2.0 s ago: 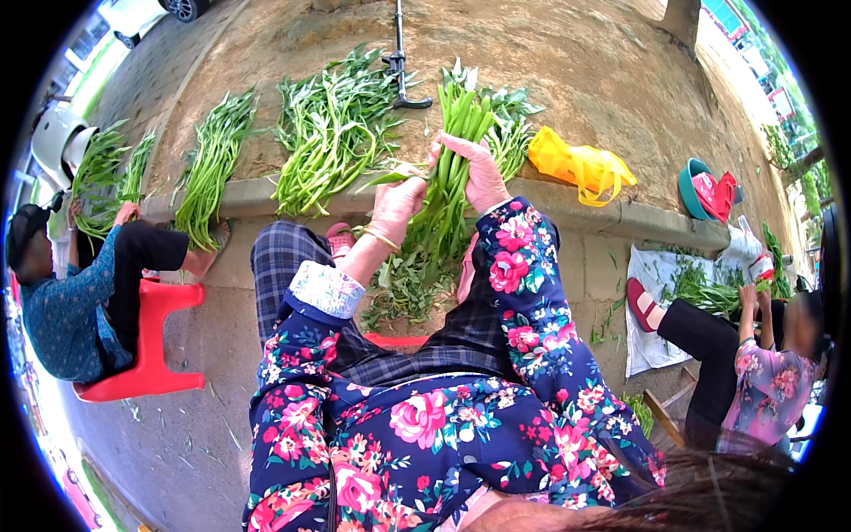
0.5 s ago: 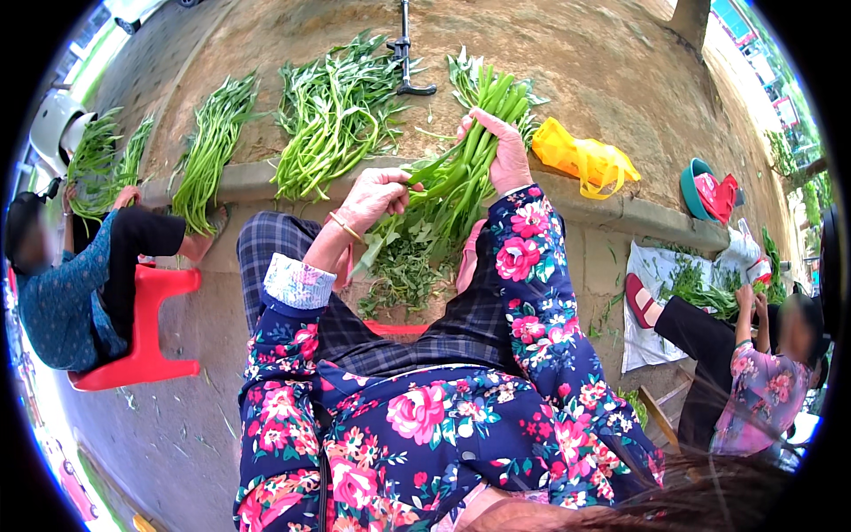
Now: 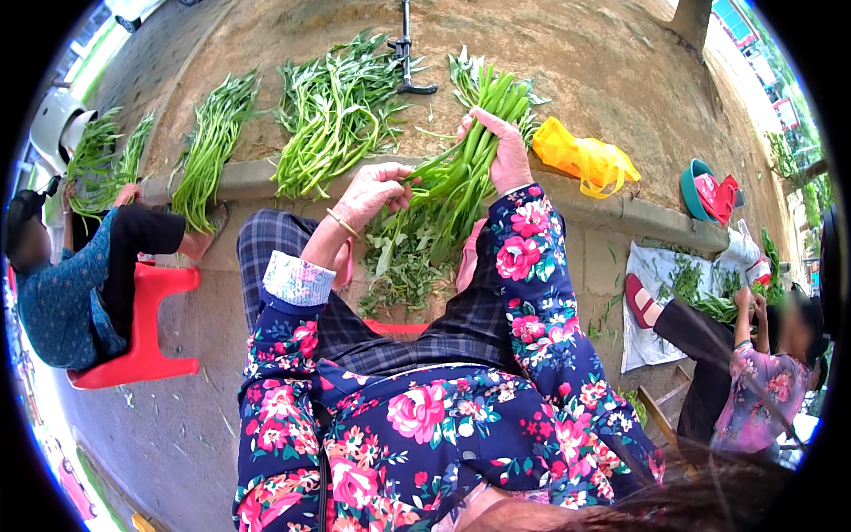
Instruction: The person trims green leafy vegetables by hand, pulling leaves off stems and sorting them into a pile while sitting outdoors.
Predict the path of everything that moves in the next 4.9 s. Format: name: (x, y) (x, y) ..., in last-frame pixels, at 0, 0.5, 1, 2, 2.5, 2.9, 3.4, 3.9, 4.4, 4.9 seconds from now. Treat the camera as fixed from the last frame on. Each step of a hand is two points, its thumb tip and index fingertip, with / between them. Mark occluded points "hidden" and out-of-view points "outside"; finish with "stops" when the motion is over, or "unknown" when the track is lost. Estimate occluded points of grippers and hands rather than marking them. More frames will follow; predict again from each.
left hand: (405, 186)/(417, 181) (406, 177)/(418, 180) (401, 187)/(419, 184) (397, 180)/(401, 177) (416, 181)/(421, 185) (415, 177)/(418, 184) (419, 185)/(420, 189) (390, 178)/(400, 175) (426, 177)/(432, 184) (431, 219)/(437, 220)

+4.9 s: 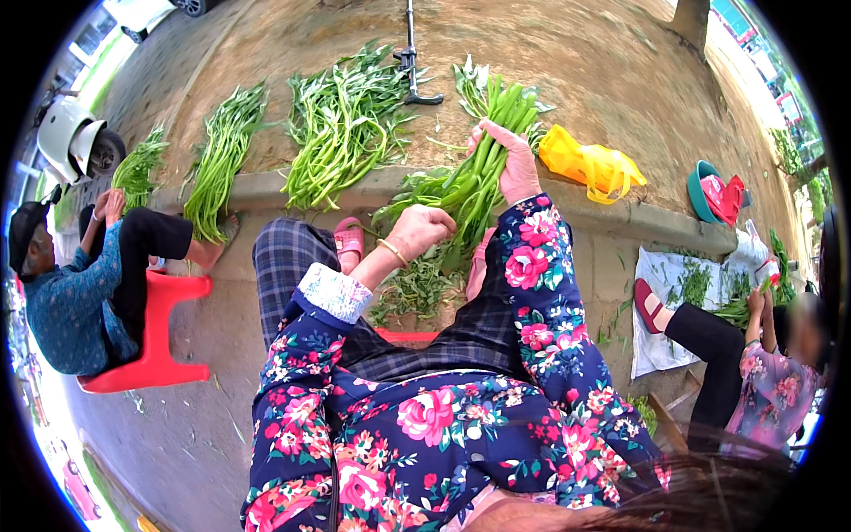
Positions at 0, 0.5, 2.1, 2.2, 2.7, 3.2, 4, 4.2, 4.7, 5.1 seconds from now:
left hand: (446, 230)/(451, 231) (442, 188)/(445, 184) (422, 180)/(429, 172) (425, 181)/(431, 171) (438, 178)/(439, 173) (415, 171)/(417, 172) (438, 177)/(437, 171) (436, 176)/(436, 171) (413, 169)/(422, 170) (442, 174)/(442, 171)
right hand: (490, 124)/(483, 124) (483, 127)/(479, 125) (482, 125)/(477, 124) (481, 125)/(476, 124) (475, 129)/(471, 127) (475, 127)/(472, 126) (465, 133)/(462, 132) (465, 133)/(462, 132) (467, 131)/(463, 129) (462, 136)/(458, 135)

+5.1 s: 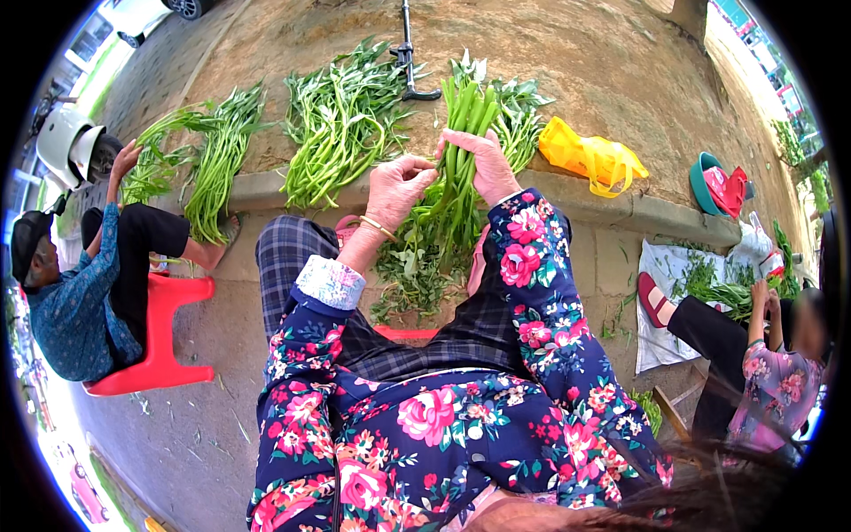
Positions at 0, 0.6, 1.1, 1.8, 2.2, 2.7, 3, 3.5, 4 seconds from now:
left hand: (433, 172)/(433, 168) (409, 174)/(413, 180) (425, 178)/(422, 176) (432, 166)/(433, 164) (421, 183)/(416, 195) (435, 169)/(436, 162) (430, 170)/(432, 163) (421, 159)/(426, 162) (412, 165)/(420, 165)

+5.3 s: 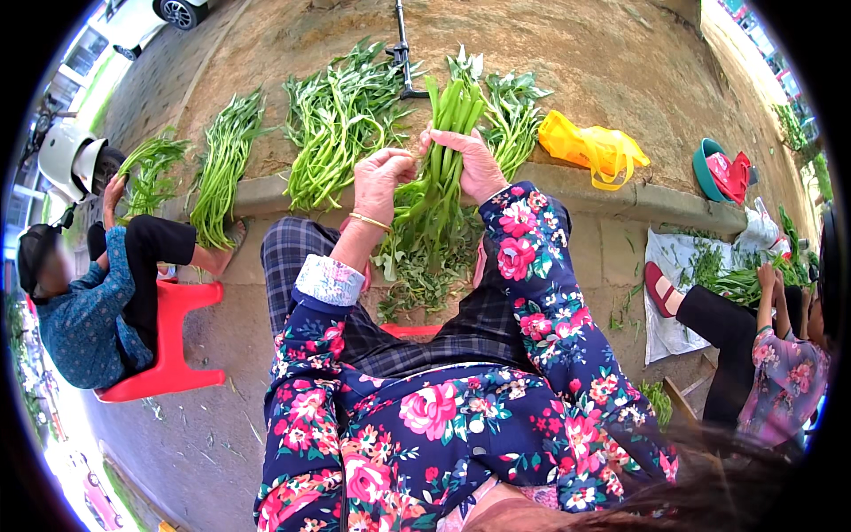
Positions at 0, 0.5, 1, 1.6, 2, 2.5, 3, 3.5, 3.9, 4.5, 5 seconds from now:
bunch of water spinach: (437, 180) (441, 176) (442, 174) (443, 174) (440, 177) (438, 179) (437, 179) (421, 195) (422, 191) (408, 201) (406, 209)
left hand: (405, 159)/(409, 157) (397, 166)/(406, 159) (423, 172)/(422, 159) (404, 174)/(413, 164) (424, 169)/(422, 159) (405, 163)/(407, 163) (370, 156)/(375, 145) (374, 154)/(379, 145) (354, 130)/(368, 121) (412, 175)/(417, 156) (404, 172)/(410, 160)
right hand: (437, 132)/(430, 126) (448, 124)/(440, 122) (453, 120)/(445, 122) (457, 118)/(448, 118) (450, 122)/(442, 124) (435, 132)/(430, 128) (436, 137)/(430, 133) (406, 170)/(399, 160) (402, 172)/(398, 163) (392, 200)/(380, 184) (385, 195)/(369, 172)

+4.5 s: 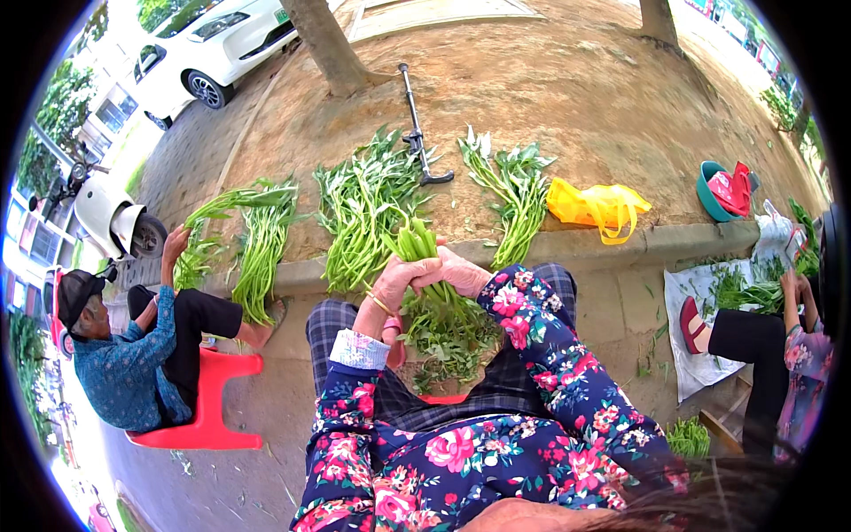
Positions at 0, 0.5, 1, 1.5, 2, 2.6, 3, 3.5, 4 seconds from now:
bunch of water spinach: (432, 282) (431, 289) (419, 274) (421, 269) (418, 260) (381, 256) (377, 256) (369, 254) (473, 86)
left hand: (434, 259)/(438, 242) (427, 257)/(432, 245) (410, 237)/(417, 230) (403, 232)/(406, 228) (383, 219)/(389, 219) (312, 219)/(317, 218) (314, 219)/(320, 221) (310, 216)/(314, 217) (498, 6)/(497, 13)
right hand: (418, 282)/(407, 268) (412, 278)/(398, 258) (415, 263)/(409, 238) (418, 252)/(423, 247) (444, 219)/(440, 221) (481, 196)/(475, 203) (440, 286)/(437, 287) (435, 334)/(428, 334) (410, 358)/(406, 348)

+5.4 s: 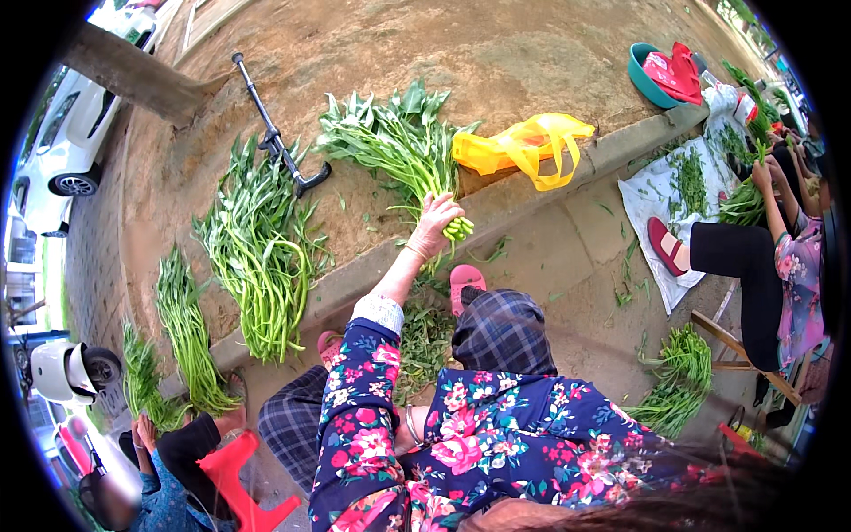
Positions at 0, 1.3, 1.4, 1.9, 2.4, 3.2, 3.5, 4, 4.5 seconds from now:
bunch of water spinach: (406, 160) (391, 167) (390, 170) (394, 167) (403, 163) (405, 163) (406, 165) (407, 165) (411, 171)
left hand: (453, 231)/(463, 215) (427, 197)/(375, 187) (446, 190)/(382, 180) (424, 196)/(389, 180) (434, 195)/(397, 172) (443, 203)/(438, 199) (444, 199)/(442, 197) (436, 201)/(447, 194) (471, 236)/(477, 227)
right hand: (378, 448)/(364, 435) (371, 450)/(368, 440) (374, 447)/(370, 436) (376, 445)/(370, 434) (377, 442)/(369, 429) (377, 439)/(367, 425) (378, 438)/(367, 422) stops

